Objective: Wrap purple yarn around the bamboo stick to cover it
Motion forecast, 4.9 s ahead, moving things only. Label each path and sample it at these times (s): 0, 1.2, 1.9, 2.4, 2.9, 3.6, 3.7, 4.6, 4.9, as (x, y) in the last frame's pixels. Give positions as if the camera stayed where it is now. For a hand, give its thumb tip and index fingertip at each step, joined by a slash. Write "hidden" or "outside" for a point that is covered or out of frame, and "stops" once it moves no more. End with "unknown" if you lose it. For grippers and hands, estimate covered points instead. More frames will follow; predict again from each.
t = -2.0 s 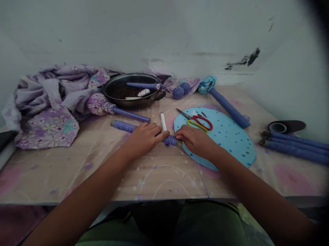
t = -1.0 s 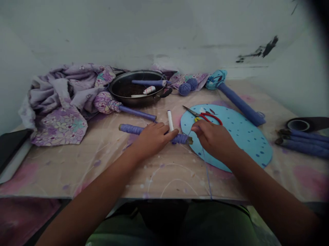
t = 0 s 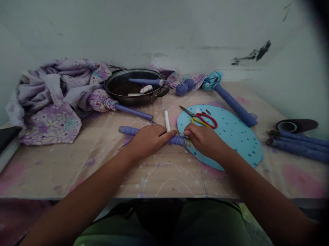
bamboo stick wrapped in purple yarn: (155, 136) (158, 134) (155, 134) (152, 135) (143, 131) (149, 133) (149, 133) (128, 124) (122, 136)
strand of purple yarn: (202, 171) (202, 172) (199, 172) (196, 170) stops
left hand: (167, 138)/(175, 131) (166, 136)/(173, 127) (166, 136)/(176, 128) (165, 138)/(173, 132) (160, 132)/(164, 125) (172, 141)/(179, 131) (172, 141)/(177, 133) (152, 120)/(146, 118) (153, 126)/(148, 120)
right hand: (183, 131)/(185, 136) (188, 131)/(184, 133) (182, 135)/(180, 138) (182, 133)/(182, 135) (179, 139)/(178, 140) (180, 139)/(178, 139) (178, 139)/(177, 139) (176, 138)/(175, 140) (179, 140)/(175, 137)

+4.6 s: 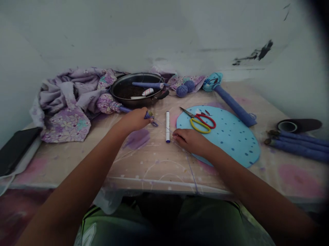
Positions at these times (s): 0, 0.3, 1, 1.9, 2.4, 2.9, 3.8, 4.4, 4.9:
bamboo stick wrapped in purple yarn: (131, 124) (126, 135) stops
scissors with red and yellow handles: (197, 120) (197, 120) (197, 120) (190, 119) (186, 128) (184, 128) (179, 128) (181, 134) (209, 106)
strand of purple yarn: (191, 167) (193, 169) (186, 171) (184, 164) (183, 163) (182, 162) (182, 162) (184, 167) (181, 163)
left hand: (152, 120)/(147, 119) (154, 126)/(149, 121) (174, 152)/(175, 148) (176, 156)/(177, 157) (176, 156)/(178, 154) (175, 154)/(178, 152) (175, 153)/(177, 152) (175, 156)/(178, 154) (171, 145)/(175, 143)
right hand: (174, 137)/(174, 139) (177, 139)/(174, 136) (187, 132)/(183, 131) (193, 124)/(193, 121) (185, 137)/(182, 120) unknown

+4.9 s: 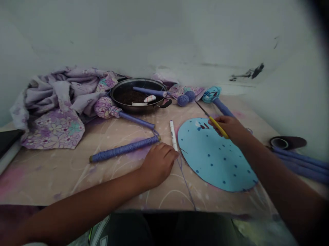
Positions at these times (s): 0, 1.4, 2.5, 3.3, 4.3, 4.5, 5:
bamboo stick wrapped in purple yarn: (126, 149) (131, 150) (152, 145) hidden (152, 146) (147, 145) (146, 146)
scissors with red and yellow handles: (212, 120) (216, 117) (188, 134) (175, 149) (189, 133) (194, 135) (196, 136)
strand of purple yarn: (185, 179) (195, 158) stops
left hand: (175, 159)/(178, 156) (154, 147)/(149, 143) (171, 142)/(167, 139) unknown
right hand: (207, 122)/(213, 126) (212, 113)/(212, 120) (179, 146)/(185, 137) (183, 145)/(178, 145) (179, 139)/(187, 135) (188, 139)/(192, 139) (194, 142)/(200, 139)

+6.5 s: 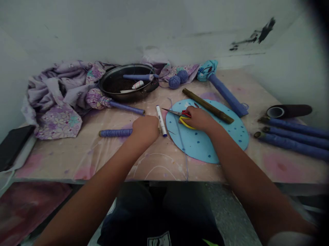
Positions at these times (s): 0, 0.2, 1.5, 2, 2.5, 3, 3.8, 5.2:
bamboo stick wrapped in purple yarn: (130, 133) (130, 133) (130, 132) (129, 132) (128, 135) (125, 140) (124, 137) (134, 122)
scissors with red and yellow handles: (181, 115) (181, 115) (182, 115) (181, 115) (182, 115) (170, 171) (164, 158) (165, 167)
right hand: (180, 120)/(186, 117) (180, 121)/(186, 116) (180, 120)/(186, 116) (180, 120)/(186, 116) (184, 121)/(188, 118) (176, 170)/(163, 181) (167, 153)/(155, 168) (160, 166)/(166, 191)

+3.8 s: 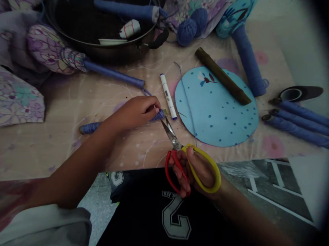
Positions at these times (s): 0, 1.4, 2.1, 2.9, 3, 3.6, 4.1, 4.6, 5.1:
bamboo stick wrapped in purple yarn: (122, 122) (133, 101) stops
scissors with red and yellow handles: (181, 150) (182, 159) (185, 157) (177, 154) stops
left hand: (157, 110)/(159, 110) (152, 121)/(162, 117) (158, 125)/(159, 116) (159, 129)/(157, 117) (159, 129)/(157, 117) (158, 123)/(159, 122) (155, 121)/(158, 116) (154, 122)/(158, 119) (152, 122)/(157, 121)
right hand: (187, 146)/(170, 160) (179, 160)/(184, 182) (199, 148)/(174, 174) (186, 145)/(172, 169) (186, 146)/(173, 171) (185, 152)/(175, 172) (178, 153)/(172, 171) (183, 149)/(174, 167) (183, 148)/(172, 166)

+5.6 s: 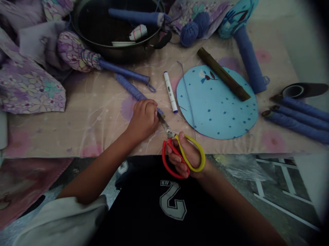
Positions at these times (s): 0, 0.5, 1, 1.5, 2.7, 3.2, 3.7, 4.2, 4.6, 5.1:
bamboo stick wrapped in purple yarn: (139, 96) (140, 96) (140, 96) (139, 96) (140, 99) (193, 132) (319, 95) (312, 97) stops
scissors with red and yellow handles: (173, 139) (173, 138) (169, 136) (171, 135) (160, 103) (238, 145) outside outside (220, 92) (226, 95)
bare bamboo stick: (223, 74) (223, 74) (223, 74) (223, 74) (223, 74) (223, 74) (224, 74) (265, 86) (150, 115) (149, 117)
left hand: (153, 114)/(157, 113) (154, 113)/(157, 113) (151, 107)/(155, 103) (152, 110)/(155, 111) (148, 100)/(150, 100) (167, 115)/(172, 110) (226, 79)/(236, 75) (258, 88)/(268, 87) (162, 118)/(164, 113) (114, 124)/(114, 115)
right hand: (179, 128)/(166, 149) (180, 127)/(164, 146) (175, 127)/(164, 147) (174, 127)/(164, 145) (155, 117)/(163, 107) (215, 153)/(221, 146) outside (327, 99)/outside (220, 100)/(221, 100) (193, 100)/(194, 99)

